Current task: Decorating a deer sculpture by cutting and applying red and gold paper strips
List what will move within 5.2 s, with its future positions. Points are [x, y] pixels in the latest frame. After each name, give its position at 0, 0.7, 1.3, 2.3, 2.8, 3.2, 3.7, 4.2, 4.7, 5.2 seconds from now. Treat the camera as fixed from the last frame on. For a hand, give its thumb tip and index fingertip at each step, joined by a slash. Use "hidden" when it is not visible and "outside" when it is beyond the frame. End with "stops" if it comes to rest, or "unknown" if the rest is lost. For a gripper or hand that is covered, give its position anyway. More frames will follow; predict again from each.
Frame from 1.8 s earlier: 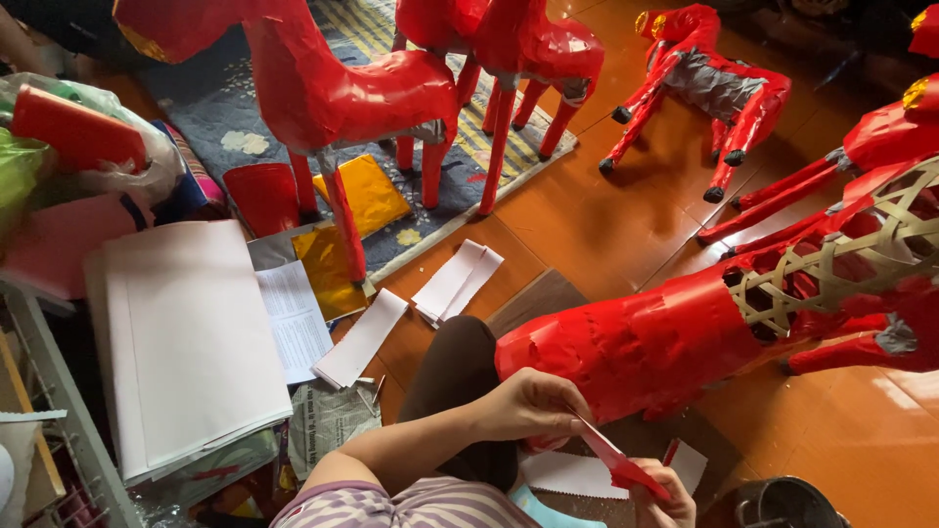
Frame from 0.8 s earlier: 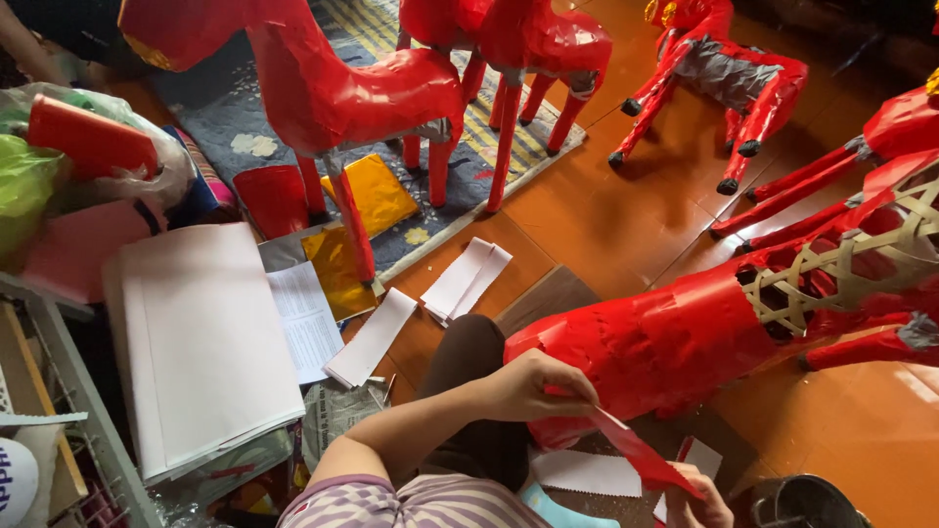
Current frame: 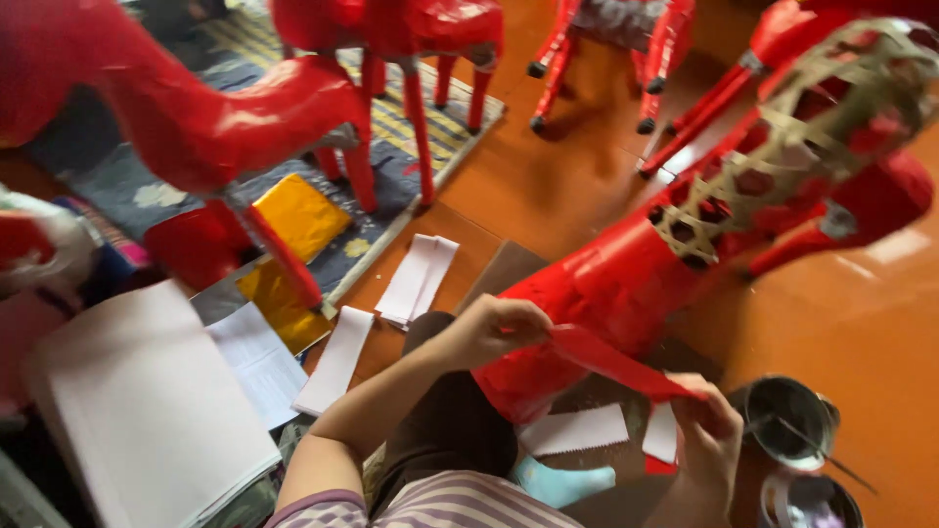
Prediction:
red paper strip: [613, 362] [661, 259] [674, 228] [665, 234] [673, 228] [668, 224] [674, 216] stops
red paper strip with white back: [662, 433] [662, 433] [662, 433] [662, 433] [662, 433] [662, 433] [662, 433] [662, 433] [662, 433] [670, 381]
left hand: [544, 339]/[549, 335] [604, 190]/[608, 201] [644, 171]/[639, 188] [607, 183]/[624, 177] [642, 173]/[667, 156] [641, 170]/[667, 155] [591, 224]/[600, 199] [568, 474]/[573, 472] [568, 469]/[571, 469] [565, 468]/[565, 470]
right hand: [676, 404]/[673, 390] [716, 279]/[707, 279] [732, 232]/[721, 254] [748, 218]/[763, 222] [737, 229]/[773, 218] [695, 266]/[725, 234] [675, 355]/[686, 344] [570, 413]/[572, 417] [637, 416]/[641, 415] [652, 420]/[656, 420]

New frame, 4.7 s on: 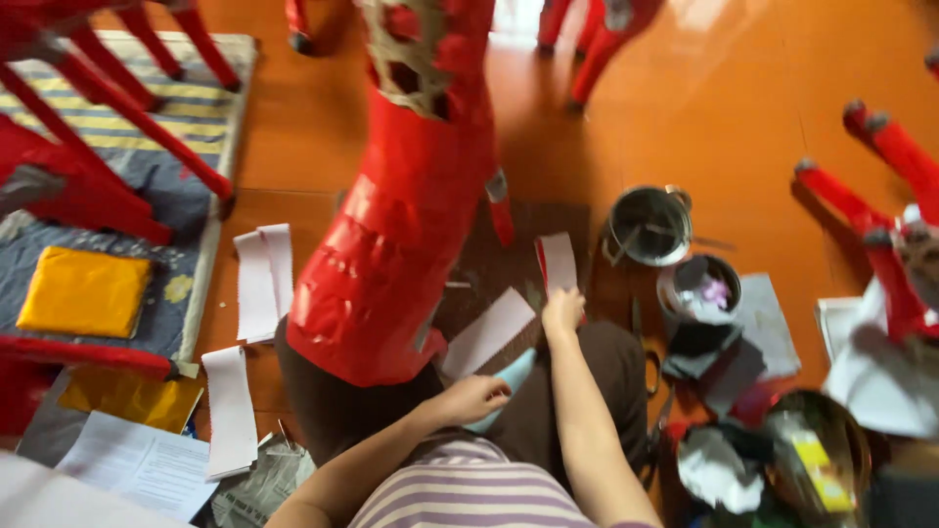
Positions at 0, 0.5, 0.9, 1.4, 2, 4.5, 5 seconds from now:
red paper strip with white back: [559, 264] [558, 268] [554, 274] [503, 330] [491, 391] [482, 388] [487, 383]
left hand: [508, 400]/[511, 396] [502, 403]/[506, 401] [505, 400]/[510, 397] [518, 361]/[514, 375] [503, 377]/[510, 376] [502, 383]/[507, 372] [493, 390]/[503, 371]
right hand: [555, 302]/[558, 299] [566, 301]/[570, 298] [563, 290]/[573, 291] [522, 341]/[521, 326] [649, 290]/[654, 285] unknown

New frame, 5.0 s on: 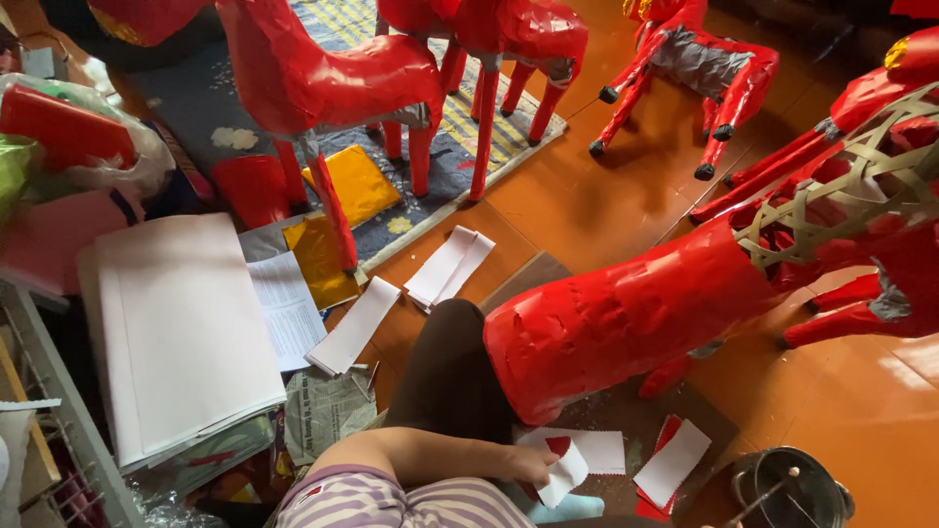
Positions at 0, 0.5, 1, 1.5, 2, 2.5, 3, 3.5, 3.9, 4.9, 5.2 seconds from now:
red paper strip with white back: [563, 471] [604, 455] [579, 438] [574, 441] [570, 444] [571, 444] [592, 438] [578, 442] [579, 444] [580, 448] [621, 451]
wooden glue stick: hidden [757, 496] [773, 511] [771, 508] outside [637, 457] [602, 454] [574, 475] [577, 512] [592, 440] [668, 466]
left hand: [544, 486]/[560, 480] [588, 472]/[599, 454] [573, 484]/[582, 469] [557, 460]/[562, 436] [550, 459]/[557, 439] [563, 454]/[542, 437] [603, 438]/[574, 429] [569, 447]/[572, 443] [563, 452]/[553, 450] [573, 462]/[576, 439] [619, 442]/[624, 447]

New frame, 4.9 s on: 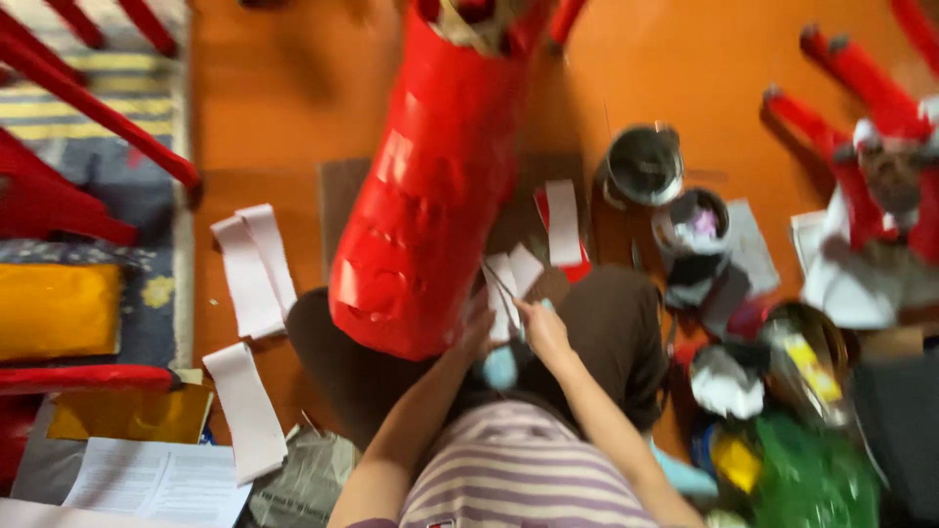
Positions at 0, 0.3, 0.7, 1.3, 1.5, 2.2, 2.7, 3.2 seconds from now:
red paper strip with white back: [500, 293] [526, 273] [526, 256] [559, 273] [578, 301] outside outside outside
wooden glue stick: [502, 287] [564, 262] [630, 197] [645, 197] [651, 197] [680, 197] stops
left hand: [505, 309]/[491, 289] [519, 268]/[526, 269] [520, 256]/[537, 256] [526, 275]/[517, 245] [556, 321]/[551, 274] outside outside outside
right hand: [529, 319]/[510, 301] [591, 314]/[587, 297] [639, 235]/[639, 222] [602, 265]/[595, 266] [611, 297]/[611, 291] outside outside/[552, 2] outside

